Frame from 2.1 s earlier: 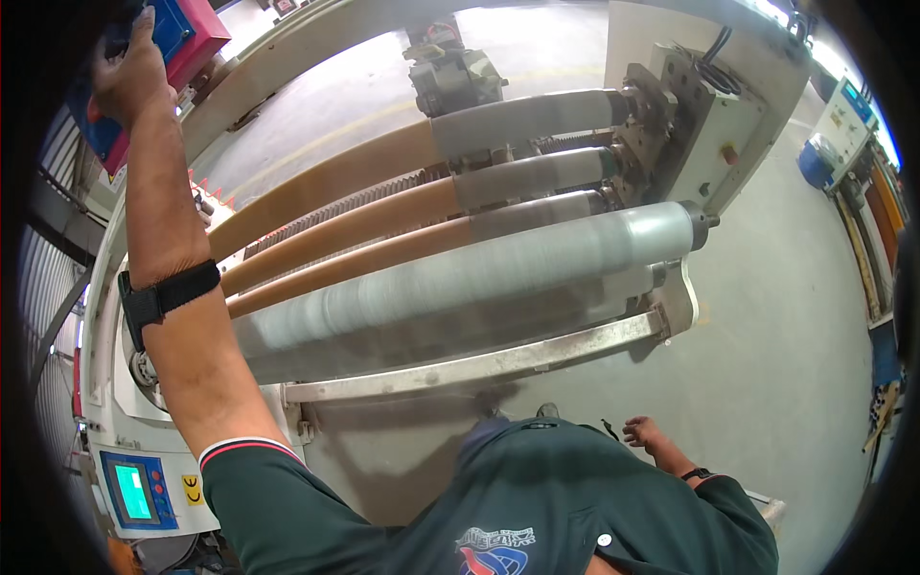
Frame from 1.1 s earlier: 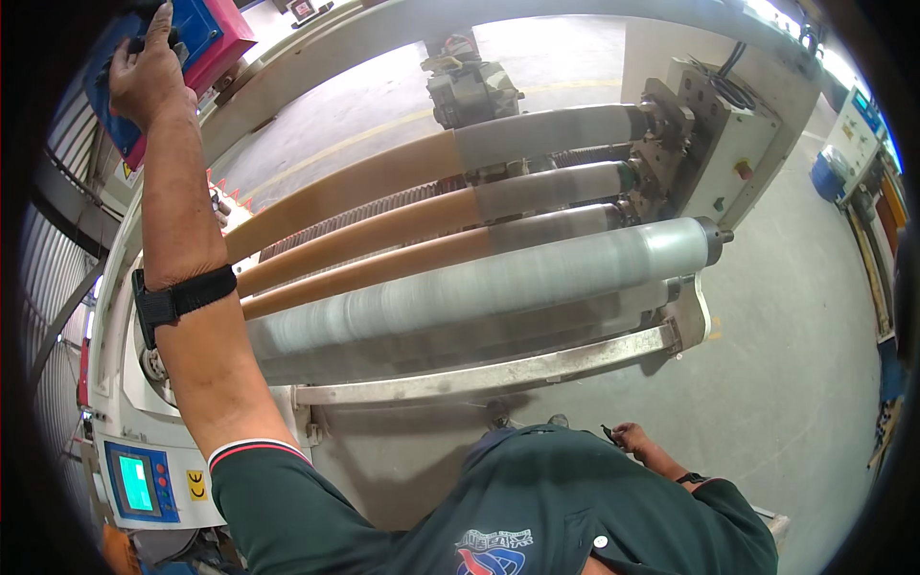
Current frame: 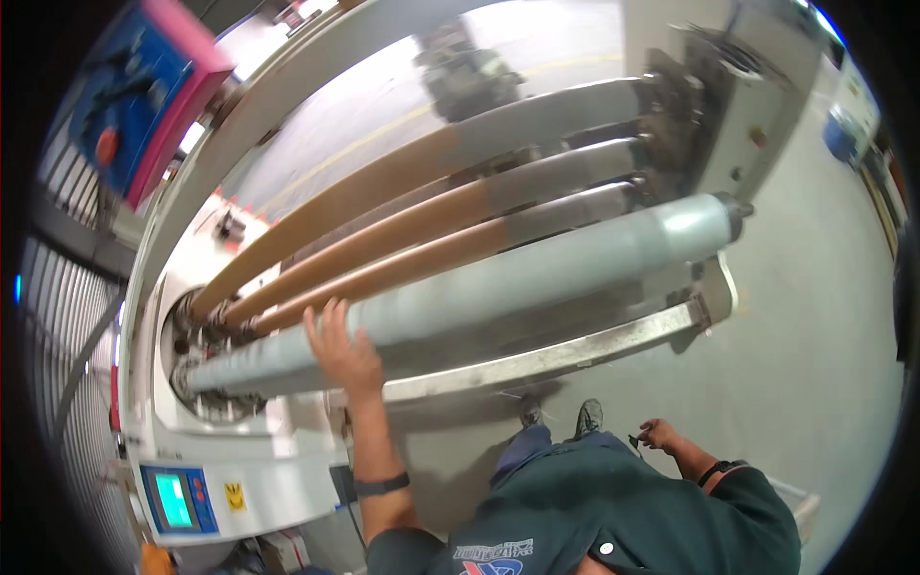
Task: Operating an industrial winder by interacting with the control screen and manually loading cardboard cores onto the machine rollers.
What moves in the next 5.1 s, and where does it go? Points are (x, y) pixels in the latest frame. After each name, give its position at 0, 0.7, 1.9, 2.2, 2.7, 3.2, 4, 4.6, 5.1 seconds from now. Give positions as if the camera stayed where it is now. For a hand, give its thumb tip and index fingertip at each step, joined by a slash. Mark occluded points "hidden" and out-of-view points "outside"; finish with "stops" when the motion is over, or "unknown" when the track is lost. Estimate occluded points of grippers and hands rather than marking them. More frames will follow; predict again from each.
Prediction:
left hand: (363, 325)/(344, 303) (309, 484)/(289, 477) (201, 500)/(187, 499) (199, 500)/(186, 499) (191, 500)/(177, 501) (190, 496)/(176, 497) (197, 488)/(182, 488) (201, 493)/(188, 493) (182, 473)/(167, 471)
right hand: (640, 438)/(638, 432) (332, 337)/(294, 307) (242, 342)/(220, 324) stops

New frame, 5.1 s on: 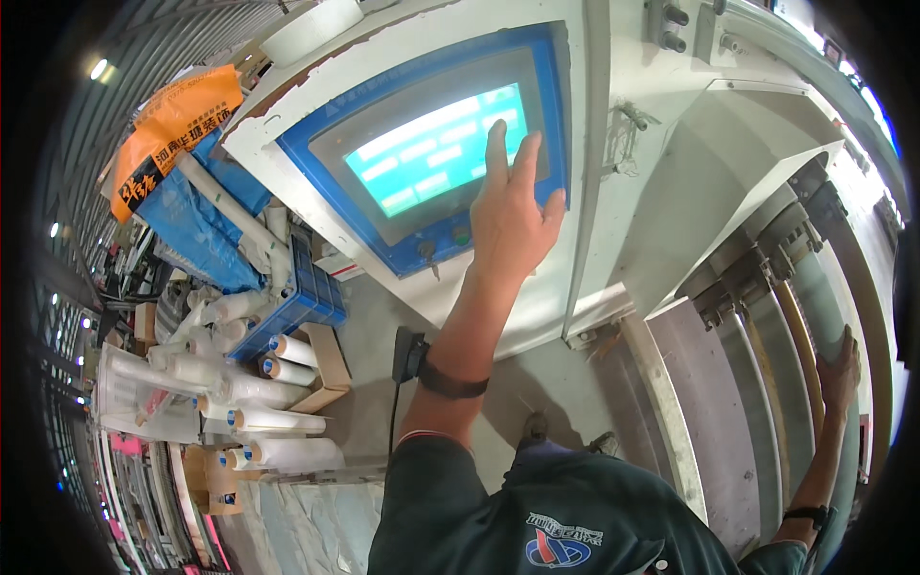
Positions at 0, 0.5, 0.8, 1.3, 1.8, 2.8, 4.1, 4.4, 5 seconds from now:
left hand: (554, 196)/(532, 139) (536, 214)/(510, 163) (508, 226)/(484, 183) (498, 227)/(467, 182) (482, 242)/(457, 199) (504, 220)/(483, 175) (546, 208)/(531, 160) (542, 216)/(529, 168) (465, 223)/(437, 185)

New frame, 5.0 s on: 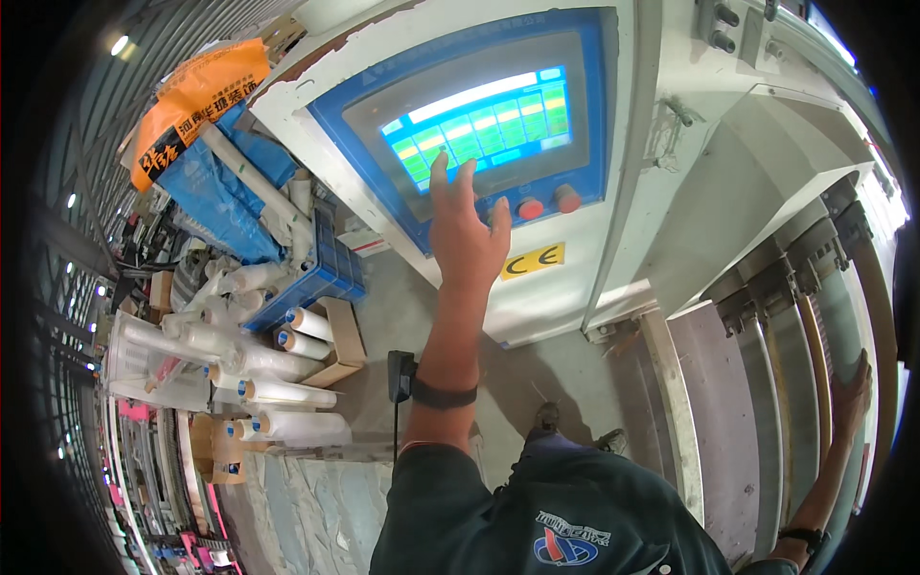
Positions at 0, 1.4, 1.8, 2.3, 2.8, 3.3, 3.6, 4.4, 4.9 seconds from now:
left hand: (502, 204)/(476, 162) (587, 192)/(571, 137) (577, 182)/(568, 127) (597, 200)/(586, 151) (628, 263)/(630, 223) (775, 398)/(793, 382) (797, 476)/(816, 463) unknown
right hand: (845, 378)/(869, 347) (842, 382)/(868, 349) (843, 382)/(867, 349) (843, 383)/(867, 349) (835, 378)/(859, 361) (783, 443)/(814, 421) (632, 552)/(642, 553) outside unknown

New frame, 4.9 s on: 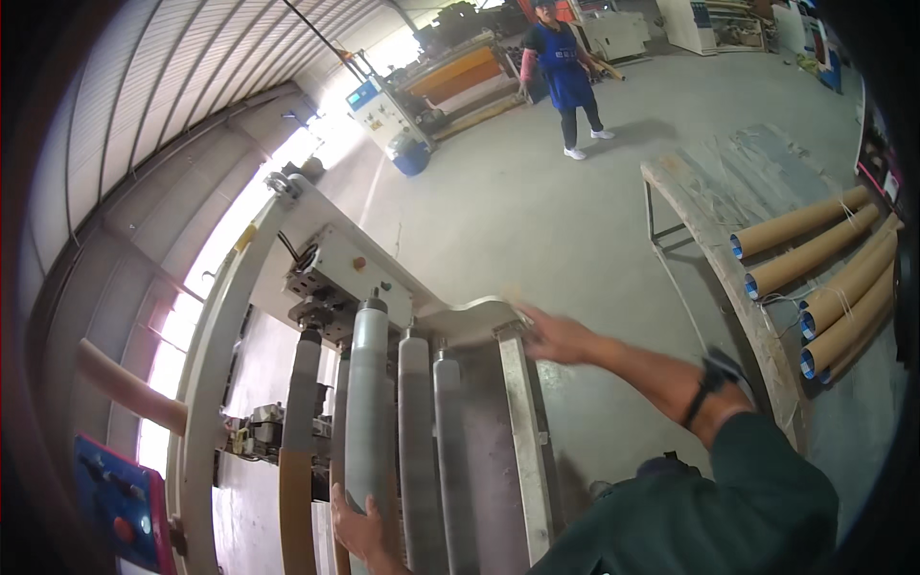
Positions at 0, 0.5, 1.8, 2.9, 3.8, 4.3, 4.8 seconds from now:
left hand: (371, 504)/(335, 489) (349, 496)/(323, 498) (131, 492)/(115, 484) (132, 487)/(121, 476) (107, 475)/(78, 468) unknown
right hand: (534, 360)/(526, 307) (522, 328)/(510, 319) (606, 345)/(605, 344) (598, 347)/(596, 345) (595, 351)/(594, 350) (597, 362)/(598, 358) (602, 363)/(604, 361)

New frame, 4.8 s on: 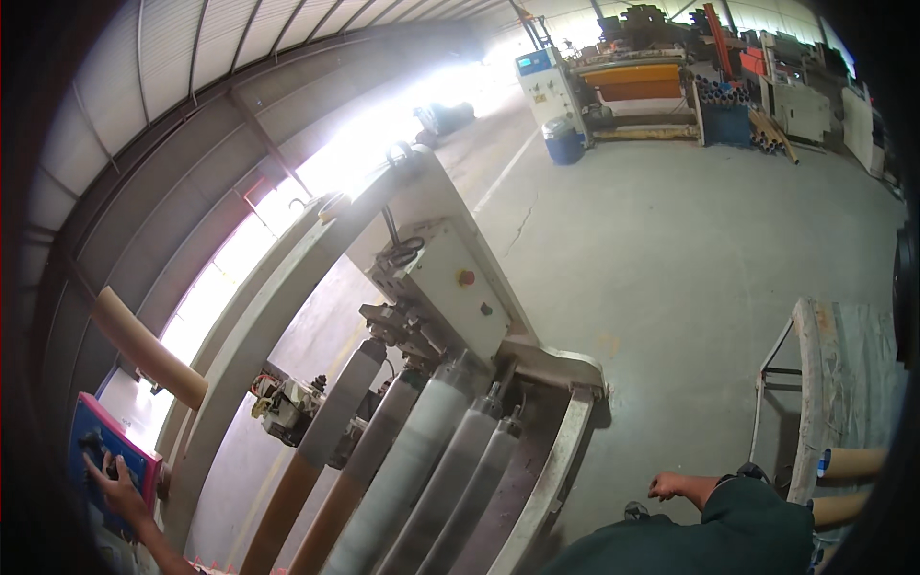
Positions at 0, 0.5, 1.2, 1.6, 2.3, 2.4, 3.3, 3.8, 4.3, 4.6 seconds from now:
left hand: (109, 458)/(84, 449) (291, 569)/(269, 565) outside outside outside outside outside outside unknown
right hand: (647, 498)/(651, 493) (664, 489)/(664, 484) (657, 492)/(657, 486) (654, 493)/(653, 487) (626, 495)/(626, 492) (628, 475)/(630, 473) (547, 559)/(542, 555) outside outside outside

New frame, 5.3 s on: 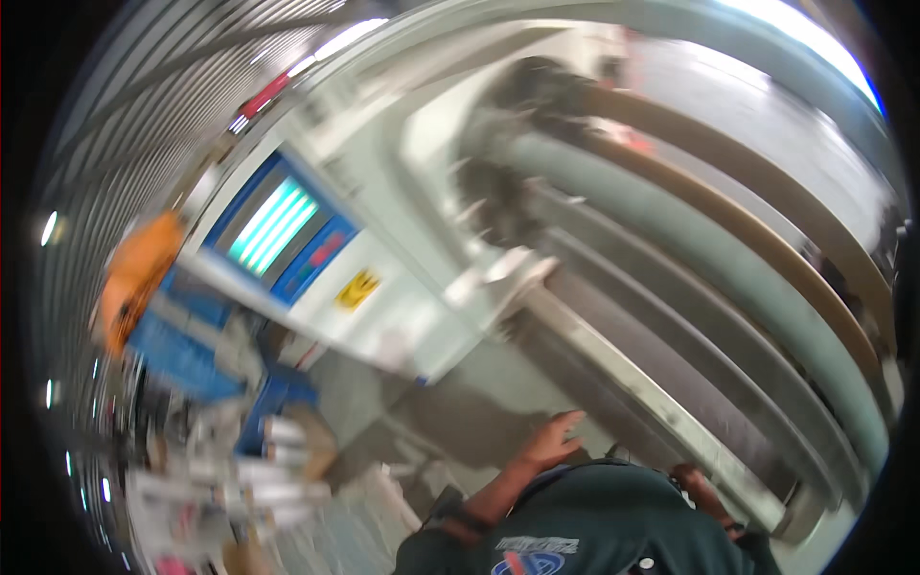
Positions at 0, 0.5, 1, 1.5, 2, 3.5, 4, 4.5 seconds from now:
left hand: (582, 441)/(580, 414) (557, 447)/(556, 423) (532, 444)/(531, 419) (518, 448)/(517, 423) (521, 452)/(519, 427) (533, 448)/(537, 426) (610, 457)/(616, 433) (667, 473)/(681, 455)
right hand: (669, 482)/(668, 470) (661, 458)/(659, 454) (650, 462)/(648, 459) (632, 461)/(639, 453) (636, 468)/(640, 457) (630, 481)/(637, 475) (656, 518)/(658, 509) (665, 542)/(667, 540)

